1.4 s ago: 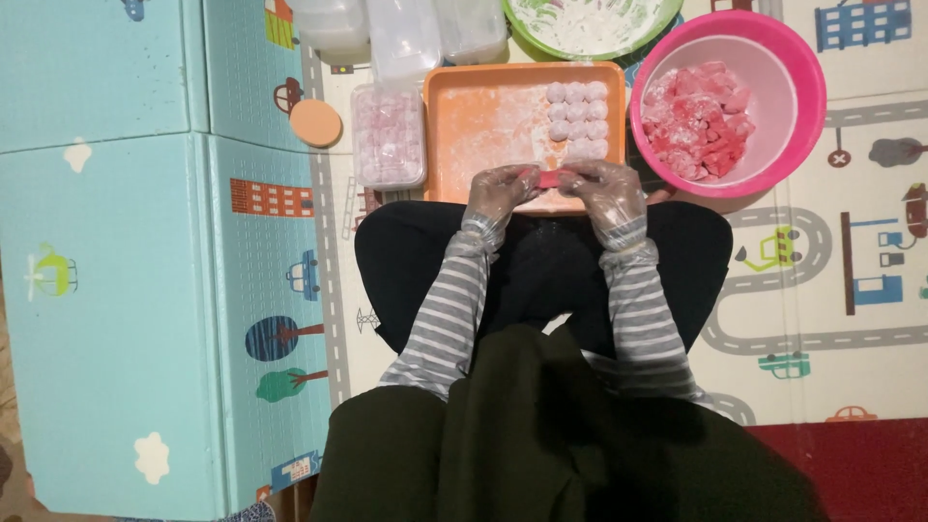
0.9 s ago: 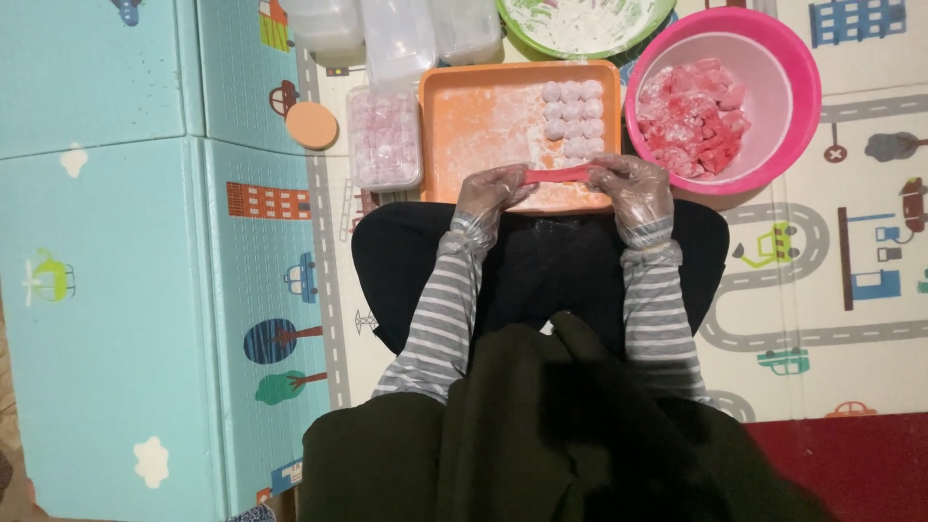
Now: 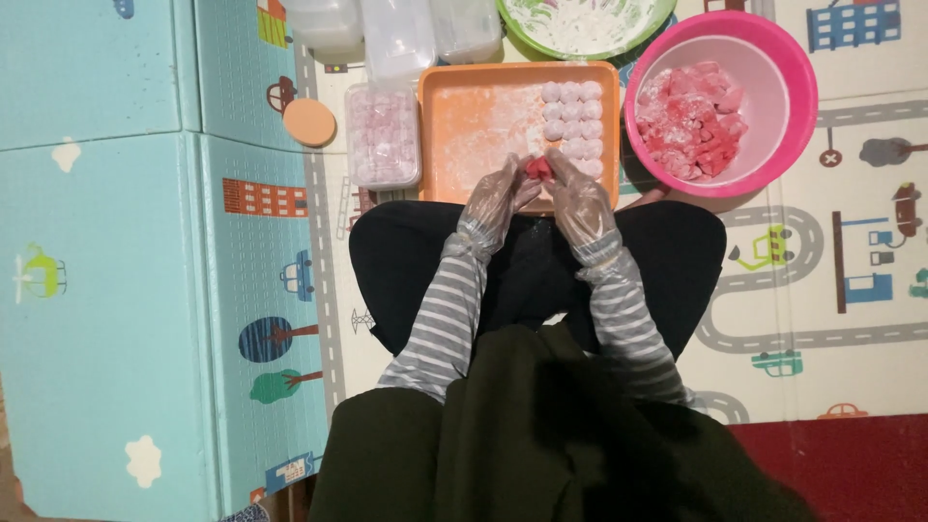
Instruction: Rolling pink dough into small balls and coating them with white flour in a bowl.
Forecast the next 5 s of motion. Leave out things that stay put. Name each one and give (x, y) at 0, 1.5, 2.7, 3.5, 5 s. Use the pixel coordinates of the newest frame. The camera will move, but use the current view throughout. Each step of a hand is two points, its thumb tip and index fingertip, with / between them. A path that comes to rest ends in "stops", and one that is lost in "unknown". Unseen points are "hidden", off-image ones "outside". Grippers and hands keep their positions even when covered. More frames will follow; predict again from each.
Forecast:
left hand: (522, 159)/(537, 159) (522, 183)/(516, 169) (536, 177)/(530, 164) (519, 169)/(513, 152) (533, 174)/(521, 164)
right hand: (547, 183)/(548, 149) (573, 171)/(581, 154) (523, 176)/(530, 159) (565, 163)/(570, 141) (522, 201)/(522, 182)

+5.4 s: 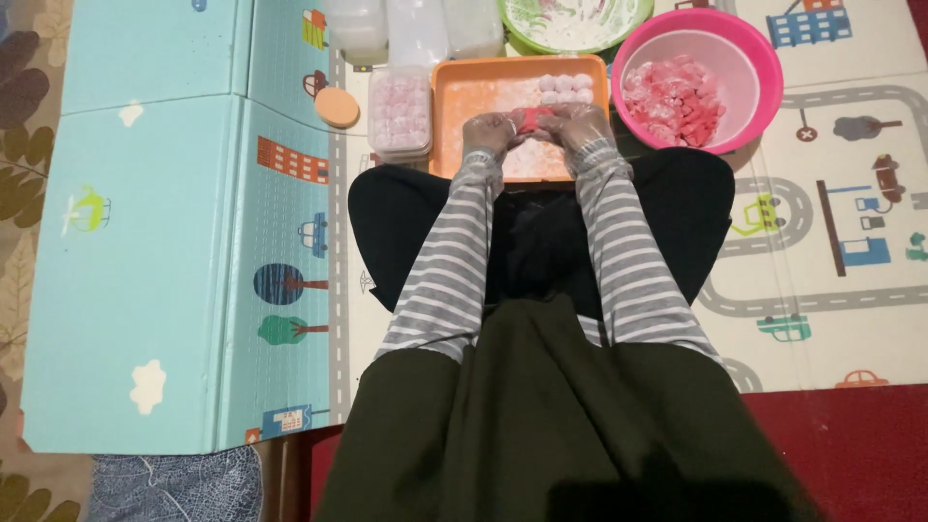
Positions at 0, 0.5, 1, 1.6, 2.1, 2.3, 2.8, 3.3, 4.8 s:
small piece of pink dough: (534, 117) (538, 102) (538, 95) (520, 97) (531, 98) (530, 95) (530, 92) (536, 92) (535, 83)
left hand: (524, 110)/(521, 116) (523, 96)/(516, 99) (516, 90)/(507, 93) (522, 98)/(514, 97) (529, 109)/(523, 101) (526, 104)/(518, 99) (513, 97)/(504, 98) (521, 100)/(514, 102) (518, 80)/(509, 84)
right hand: (533, 119)/(539, 107) (553, 98)/(559, 88) (558, 90)/(562, 81) (530, 85)/(534, 66) (527, 97)/(529, 82) (519, 87)/(529, 80) (544, 77)/(550, 71) (539, 82)/(544, 76) (549, 73)/(554, 67)

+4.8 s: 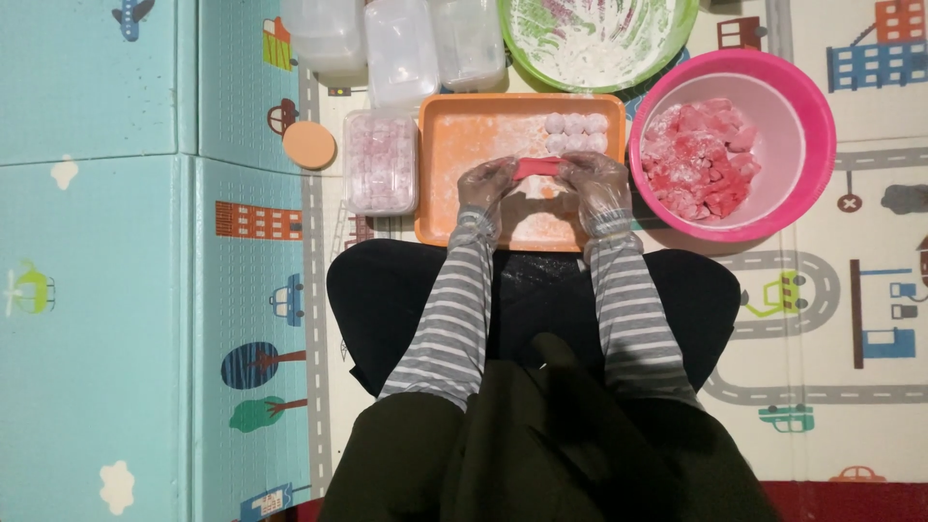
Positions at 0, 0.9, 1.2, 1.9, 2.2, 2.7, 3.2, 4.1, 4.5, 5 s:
small piece of pink dough: (538, 167) (522, 165) (533, 172) (536, 181) (539, 181) (534, 182) (516, 179) (530, 195) (536, 193) (538, 188)
left hand: (518, 161)/(507, 159) (527, 163)/(518, 155) (536, 179)/(528, 161) (522, 176)/(515, 167) (516, 176)/(508, 168) (504, 179)/(500, 172) (519, 187)/(517, 175) (515, 192)/(511, 182) (506, 194)/(502, 183) (506, 189)/(506, 181)
right hand: (555, 164)/(562, 152) (549, 176)/(550, 145) (530, 175)/(541, 155) (543, 182)/(554, 167) (557, 178)/(567, 163) (556, 177)/(565, 162) (526, 209)/(525, 166) (529, 194)/(540, 178) (552, 191)/(565, 170) (553, 188)/(561, 168)

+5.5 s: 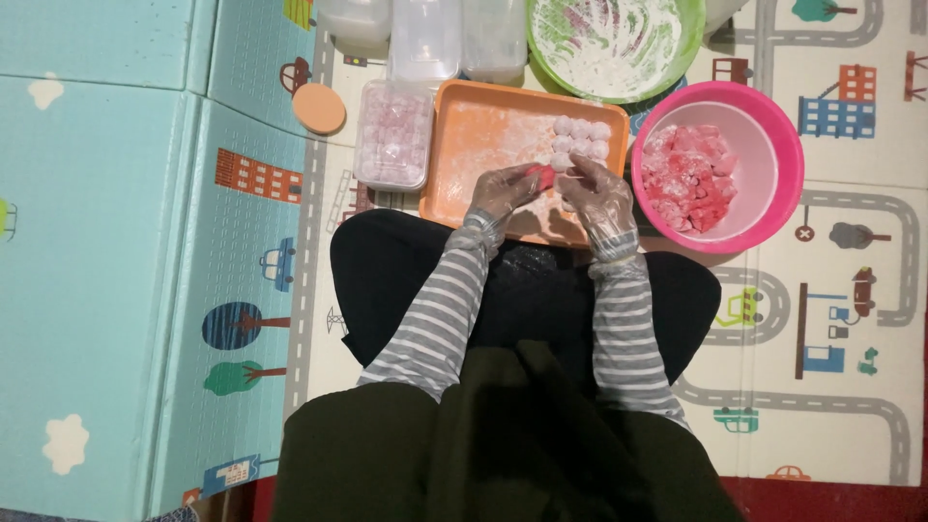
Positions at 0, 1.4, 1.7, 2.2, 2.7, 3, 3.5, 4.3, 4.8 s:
small piece of pink dough: (542, 177) (554, 176) (556, 175) (547, 174) (559, 181) (562, 179) (563, 177) (546, 186) (539, 197)
left hand: (541, 176)/(536, 163) (524, 174)/(518, 166) (536, 177)/(527, 166) (542, 174)/(537, 167) (545, 176)/(540, 169) (540, 174)/(535, 169) (539, 178)/(536, 170) (504, 165)/(554, 168) (506, 183)/(546, 167)
right hand: (556, 183)/(572, 154) (583, 172)/(592, 159) (577, 170)/(581, 160) (564, 180)/(578, 150) (563, 176)/(569, 161) (577, 176)/(587, 161) (577, 171)/(584, 158) (539, 201)/(554, 158) (508, 240)/(525, 194)

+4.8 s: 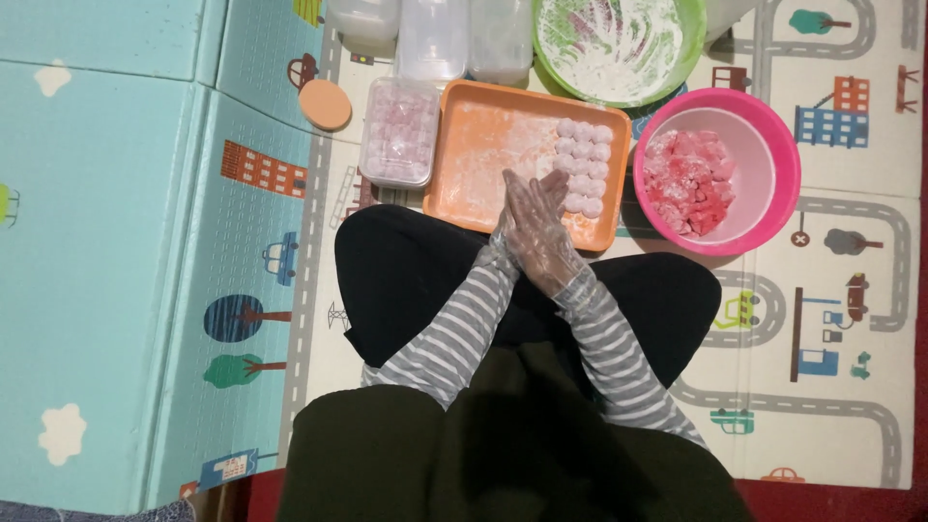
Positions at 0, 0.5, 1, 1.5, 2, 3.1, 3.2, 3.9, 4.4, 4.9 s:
small piece of pink dough: (546, 194) (539, 204) (535, 215) (531, 225) (573, 196) (570, 200) (558, 214) (564, 198) (556, 202) (549, 206)
left hand: (512, 180)/(552, 166) (479, 173)/(551, 159) (502, 179)/(560, 173) (491, 180)/(563, 168) (491, 182)/(571, 175) (485, 183)/(570, 180) (481, 183)/(564, 178) (475, 187)/(559, 183) (483, 188)/(557, 183) (467, 187)/(557, 177)
right hand: (514, 237)/(531, 191) (521, 247)/(546, 183) (505, 231)/(521, 176) (523, 242)/(538, 198) (578, 182)/(573, 151) (555, 215)/(568, 177) (543, 230)/(557, 192) (564, 201)/(571, 160) (521, 220)/(526, 188) (538, 222)/(557, 182)

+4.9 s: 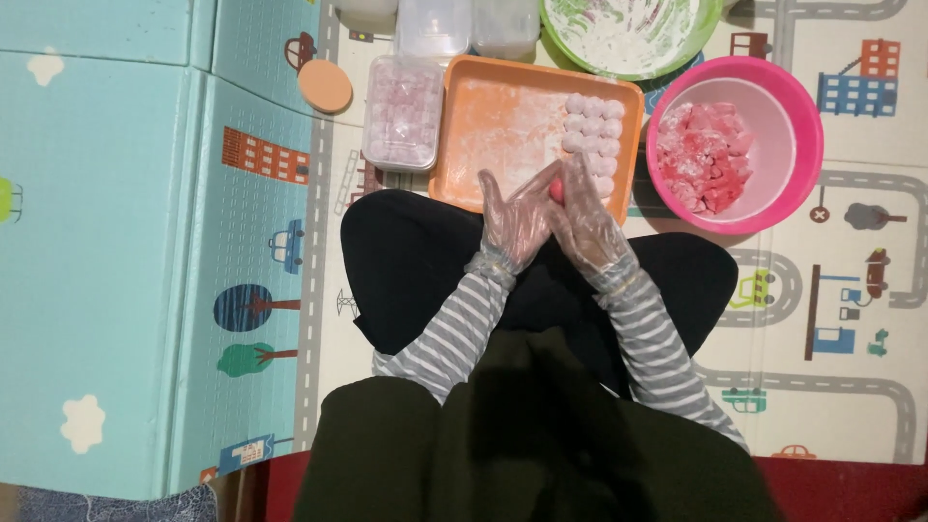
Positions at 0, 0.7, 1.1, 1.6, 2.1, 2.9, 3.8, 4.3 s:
small piece of pink dough: (557, 190) (576, 172) (569, 178) (560, 186) (555, 177) hidden (541, 199) (559, 188)
left hand: (472, 172)/(565, 159) (475, 171)/(573, 161) (477, 165)/(570, 159) (475, 157)/(569, 144) (497, 158)/(581, 154) (505, 153)/(587, 156) (484, 153)/(577, 149) (476, 157)/(569, 142)
right hand: (546, 207)/(566, 164) (563, 194)/(584, 138) (521, 255)/(538, 192) (549, 230)/(569, 164) (542, 215)/(560, 145) (522, 267)/(529, 198) (537, 269)/(543, 193) (540, 235)/(569, 165)

